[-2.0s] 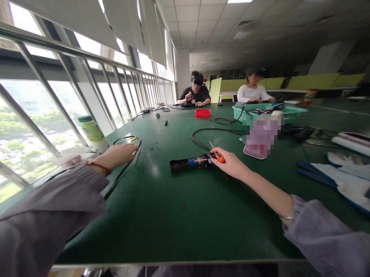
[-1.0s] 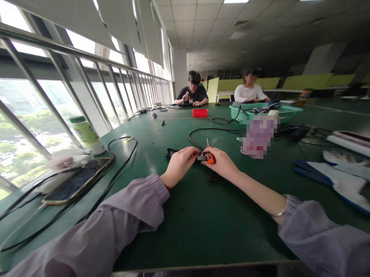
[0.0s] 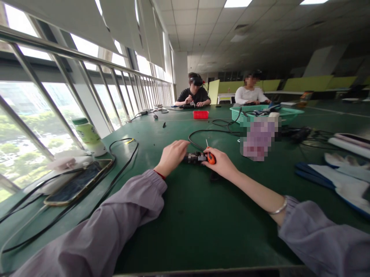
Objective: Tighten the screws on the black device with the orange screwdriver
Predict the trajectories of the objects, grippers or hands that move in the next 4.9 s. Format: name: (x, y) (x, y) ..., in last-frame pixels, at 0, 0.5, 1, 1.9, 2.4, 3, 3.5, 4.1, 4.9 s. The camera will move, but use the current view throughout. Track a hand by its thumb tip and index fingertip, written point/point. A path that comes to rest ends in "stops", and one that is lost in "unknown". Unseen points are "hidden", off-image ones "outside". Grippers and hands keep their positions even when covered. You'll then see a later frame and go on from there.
orange screwdriver: (210, 157) (207, 155) (209, 156) (208, 157) (225, 145) (227, 148) (227, 148) (217, 144) (211, 133)
black cylindrical device: (191, 158) (186, 155) (186, 157) (183, 158) (187, 158) stops
left hand: (183, 149)/(187, 144) (156, 146)/(158, 148) (170, 143)/(171, 143) (199, 162)/(198, 160) (190, 162)/(187, 152) (194, 161)/(188, 158) stops
right hand: (204, 163)/(203, 155) (202, 162)/(200, 154) (207, 161)/(201, 152) (206, 161)/(202, 150) (220, 145)/(221, 146) (220, 147)/(222, 149) (221, 147)/(222, 148) (215, 135)/(215, 143) (213, 137)/(206, 132)

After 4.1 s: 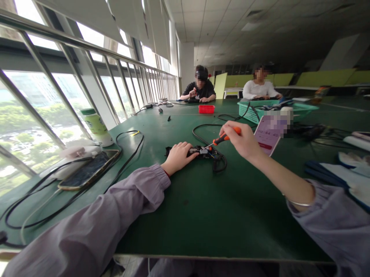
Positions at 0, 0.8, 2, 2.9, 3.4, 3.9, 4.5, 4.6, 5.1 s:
orange screwdriver: (224, 137) (218, 125) (214, 135) (222, 133) stops
right hand: (223, 127)/(222, 136) (220, 129)/(213, 124) (213, 129)/(219, 136) (221, 125)/(225, 133) (219, 128)/(222, 133) (218, 125)/(227, 134) (221, 132)/(221, 132) (224, 136)/(221, 131) (223, 136)/(219, 133)

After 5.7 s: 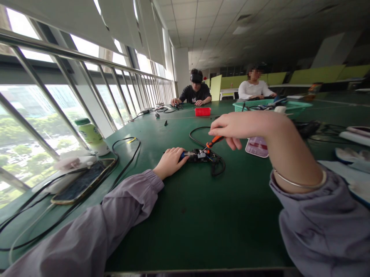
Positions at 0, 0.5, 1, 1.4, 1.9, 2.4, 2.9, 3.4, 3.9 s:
right hand: (210, 135)/(215, 141) (210, 134)/(214, 140) (213, 134)/(216, 139) (213, 131)/(218, 137) (210, 130)/(222, 138) (209, 132)/(217, 136) (209, 129)/(219, 138) (213, 131)/(219, 137) (213, 132)/(214, 132)

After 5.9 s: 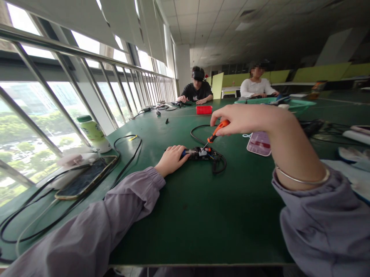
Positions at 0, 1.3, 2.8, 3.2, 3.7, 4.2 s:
right hand: (214, 136)/(213, 130) (213, 136)/(216, 135) (213, 135)/(218, 135) (211, 133)/(212, 131) (213, 129)/(210, 125) (213, 132)/(208, 122)

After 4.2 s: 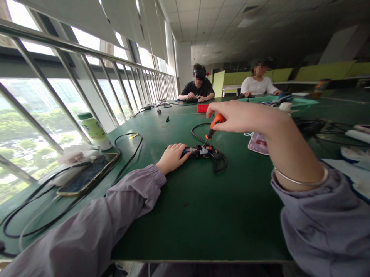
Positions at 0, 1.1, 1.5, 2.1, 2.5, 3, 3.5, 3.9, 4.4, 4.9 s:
orange screwdriver: (212, 129) (213, 133) (213, 137) (214, 132) (215, 135) (215, 132) stops
right hand: (214, 129)/(209, 120) (210, 129)/(218, 133) (209, 132)/(217, 136) (215, 134)/(212, 131) (213, 133)/(217, 134) (215, 132)/(214, 131) (218, 133)/(213, 129) (212, 134)/(214, 132) (214, 134)/(211, 129) (216, 133)/(211, 129)

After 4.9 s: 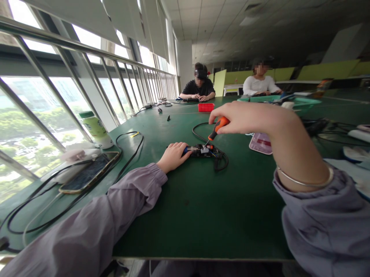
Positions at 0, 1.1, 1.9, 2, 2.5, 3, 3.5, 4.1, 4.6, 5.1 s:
orange screwdriver: (215, 131) (215, 132) (214, 132) (214, 132) (217, 133) (217, 136) (218, 133) (218, 133) (220, 135) (228, 135)
right hand: (218, 132)/(213, 128) (212, 134)/(211, 130) (213, 134)/(211, 132) (215, 134)/(209, 130) (214, 134)/(215, 134) (213, 133)/(218, 136) (217, 133)/(215, 130) (217, 133)/(216, 131) (217, 131)/(225, 137) (226, 132)/(235, 136)

